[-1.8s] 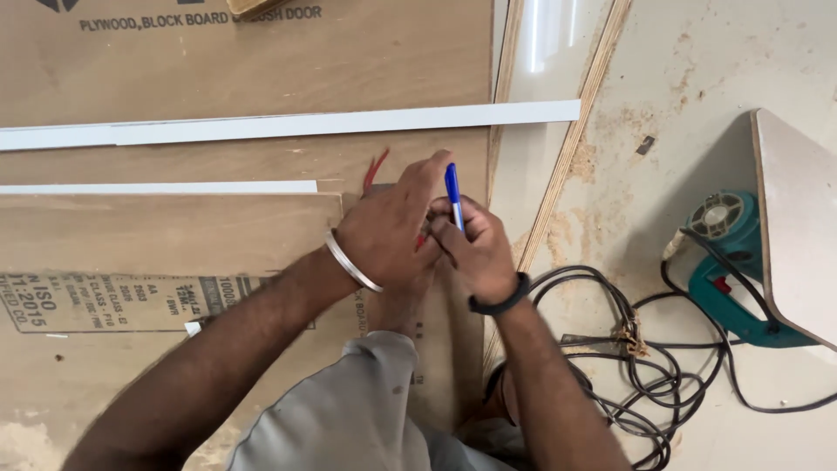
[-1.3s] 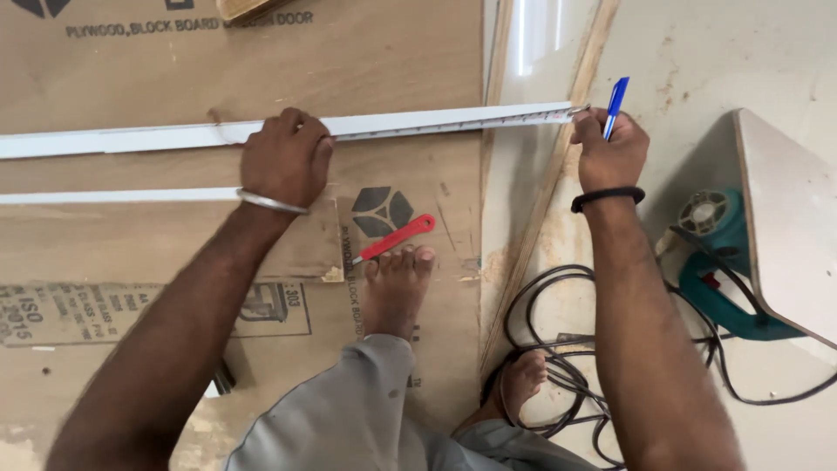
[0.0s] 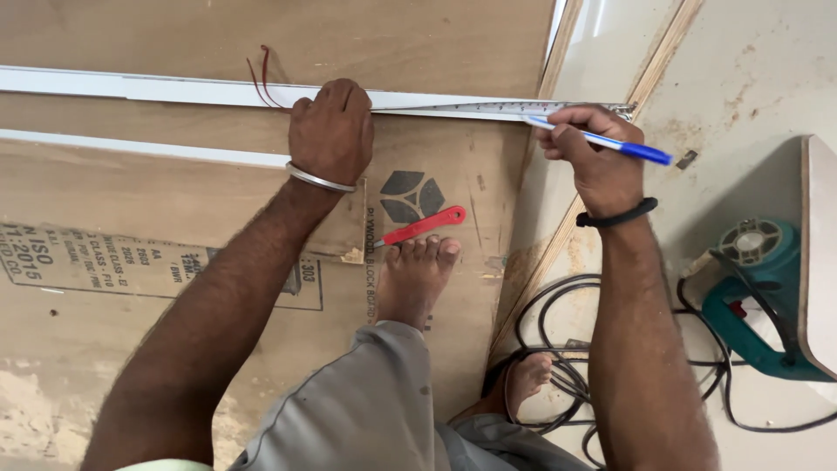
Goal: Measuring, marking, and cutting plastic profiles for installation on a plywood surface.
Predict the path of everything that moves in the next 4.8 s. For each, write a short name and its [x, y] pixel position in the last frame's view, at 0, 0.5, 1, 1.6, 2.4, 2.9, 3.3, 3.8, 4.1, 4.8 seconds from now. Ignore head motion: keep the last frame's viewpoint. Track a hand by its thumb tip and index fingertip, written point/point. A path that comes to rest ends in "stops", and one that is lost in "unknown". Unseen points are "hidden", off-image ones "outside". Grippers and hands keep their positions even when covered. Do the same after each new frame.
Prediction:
blue and white pen: [599, 140] [574, 130] [572, 126] [564, 182] [458, 334] stops
yellow tape measure with red cord: [327, 107] [325, 104] [327, 104] [325, 111] [295, 295] [296, 319] stops
shorter grey-and-white plastic strips: hidden hidden hidden hidden [402, 156] [396, 148] [390, 171] [394, 213] [417, 225] [396, 191]
left hand: [367, 116]/[363, 99] [366, 114]/[361, 98] [366, 111]/[362, 97] [368, 119]/[363, 104] [343, 317]/[336, 265] [388, 174]/[396, 139] [386, 175]/[394, 161] [434, 235]/[421, 210] [437, 250]/[429, 221] [434, 212]/[446, 181]
right hand: [570, 121]/[556, 118] [523, 122]/[514, 111] [527, 121]/[514, 110] [517, 180]/[510, 181] [488, 287]/[490, 288] [565, 174]/[575, 145] [594, 192]/[595, 187] [631, 227]/[634, 220] [630, 225]/[642, 217] [644, 207]/[652, 197]

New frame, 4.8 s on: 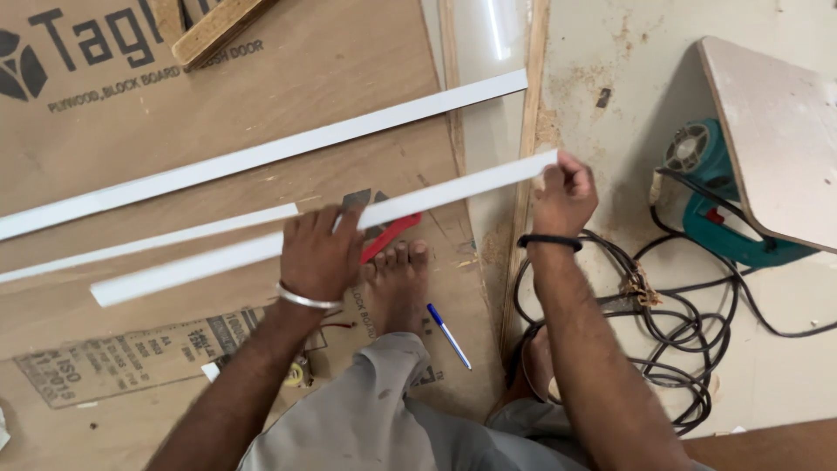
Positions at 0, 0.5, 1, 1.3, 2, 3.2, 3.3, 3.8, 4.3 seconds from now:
shorter grey-and-white plastic strips: [330, 226] [311, 135] [321, 135] [321, 136] [321, 136] [329, 142] [330, 140] [343, 146] [342, 149]
left hand: [360, 233]/[359, 202] [323, 147]/[319, 114] [325, 147]/[323, 117] [325, 147]/[323, 116] [324, 147]/[322, 118] [318, 145]/[320, 122] [318, 145]/[320, 122] [333, 138]/[312, 97] unknown
right hand: [554, 164]/[558, 152] [513, 77]/[523, 64] [508, 84]/[521, 66] [511, 86]/[522, 68] [505, 93]/[516, 72] [472, 98]/[473, 96] [473, 97]/[475, 95] [480, 102]/[487, 100] [489, 104]/[493, 101]

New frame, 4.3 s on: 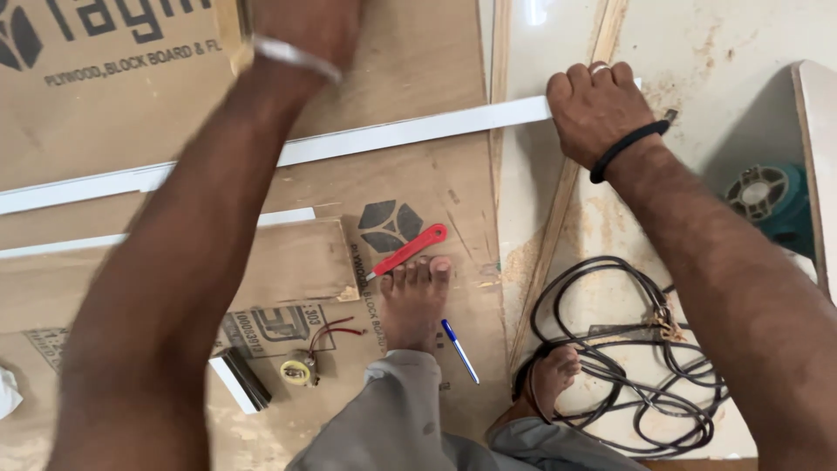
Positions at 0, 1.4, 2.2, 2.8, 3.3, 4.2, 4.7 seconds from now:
long white plastic strips: [301, 150] [353, 137] [355, 135] [351, 131] [354, 130] stops
wooden triangle set square: hidden [475, 46] [474, 47] [464, 40] [474, 18] [475, 15] [472, 12]
right hand: [570, 104]/[575, 101] [578, 103]/[576, 90] [578, 102]/[577, 91] [579, 101]/[578, 89] [578, 97]/[580, 84] [584, 96]/[582, 81] [627, 102]/[670, 48]

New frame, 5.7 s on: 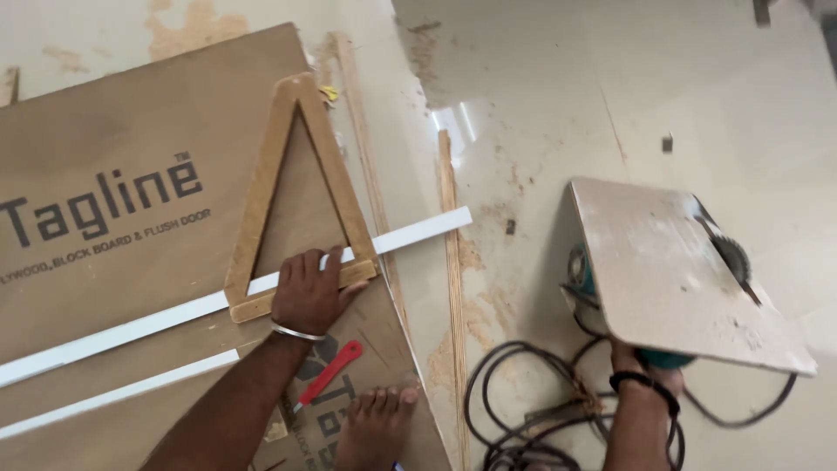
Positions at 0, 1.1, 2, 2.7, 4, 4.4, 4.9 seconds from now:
teal circular saw with board base: [660, 281] [470, 287] [448, 277] [440, 264] [573, 197] [670, 256] [663, 264]
left hand: [368, 281]/[341, 247] [368, 287]/[339, 251] [371, 288]/[341, 253] [371, 288]/[341, 253] [371, 284]/[345, 248] [369, 277]/[342, 242] [386, 270]/[362, 218]
right hand: [685, 342]/[673, 316] [530, 350]/[500, 334] [507, 340]/[485, 332] [494, 316]/[476, 308] [690, 231]/[629, 222] [714, 319]/[700, 306] [669, 324]/[655, 321]

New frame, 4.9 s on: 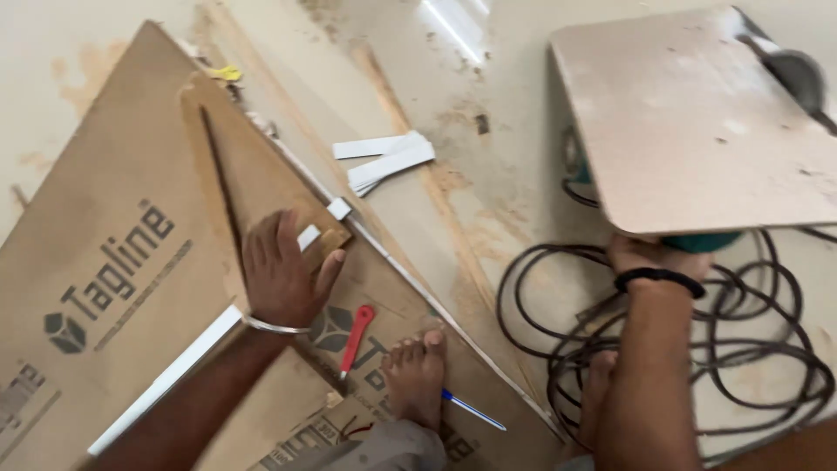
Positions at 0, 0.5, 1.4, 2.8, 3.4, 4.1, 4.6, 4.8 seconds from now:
teal circular saw with board base: [680, 137] [698, 143] stops
short white plastic pieces: [386, 160] [414, 144] hidden [483, 260] [490, 255] [494, 253] [475, 262] [471, 265]
short grey plastic pieces: hidden hidden [475, 208] [467, 230] [440, 231] [428, 218] [439, 219] [439, 219]
left hand: [346, 248]/[299, 205] [394, 172]/[385, 131] [478, 223]/[468, 230] [474, 265]/[471, 242] [452, 265]/[451, 253] [449, 247]/[443, 235] [461, 246]/[458, 231] [460, 247]/[455, 233]
right hand: [703, 207]/[683, 210] [680, 280]/[647, 283] [544, 241]/[537, 232] [494, 220]/[493, 196] [504, 215]/[497, 195] [510, 206]/[509, 201] [490, 210]/[492, 208] [480, 217]/[482, 210]

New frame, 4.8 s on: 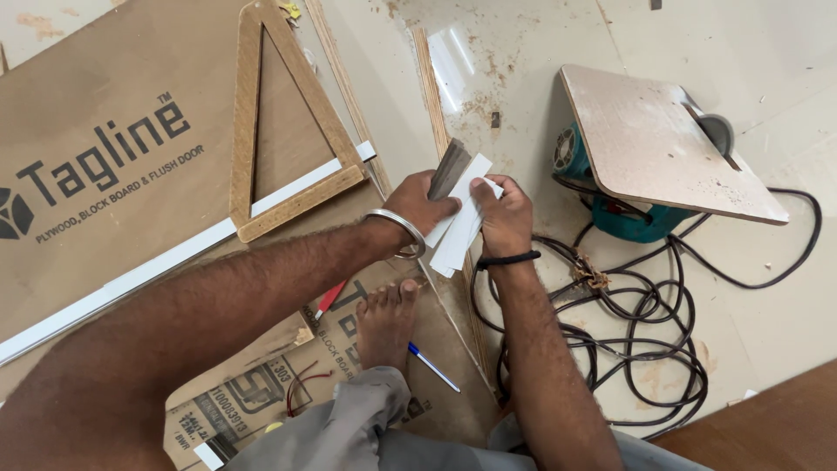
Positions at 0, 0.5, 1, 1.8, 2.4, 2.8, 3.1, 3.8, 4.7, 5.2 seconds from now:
short white plastic pieces: [464, 222] [465, 209] [466, 221] [421, 258] [411, 263] [414, 255] [411, 257] [374, 255] hidden hidden
short grey plastic pieces: [445, 178] [440, 181] [442, 185] [427, 184] [412, 207] [400, 189] [404, 189] [351, 175] [413, 222] [411, 224]
left hand: [460, 201]/[454, 195] [453, 202]/[447, 202] [453, 201]/[443, 207] [437, 204]/[433, 210] [417, 228]/[414, 226] [413, 209]/[410, 210] [414, 207]/[408, 206] [342, 159]/[364, 167] [418, 206]/[423, 218] [420, 205]/[436, 218]
right hand: [478, 182]/[479, 180] [489, 181]/[493, 171] [483, 188]/[478, 178] [410, 231]/[412, 216] [401, 253]/[400, 250] [421, 226]/[401, 237] [416, 229]/[402, 237] [376, 266]/[376, 240] [421, 212]/[423, 207] [409, 226]/[435, 179]

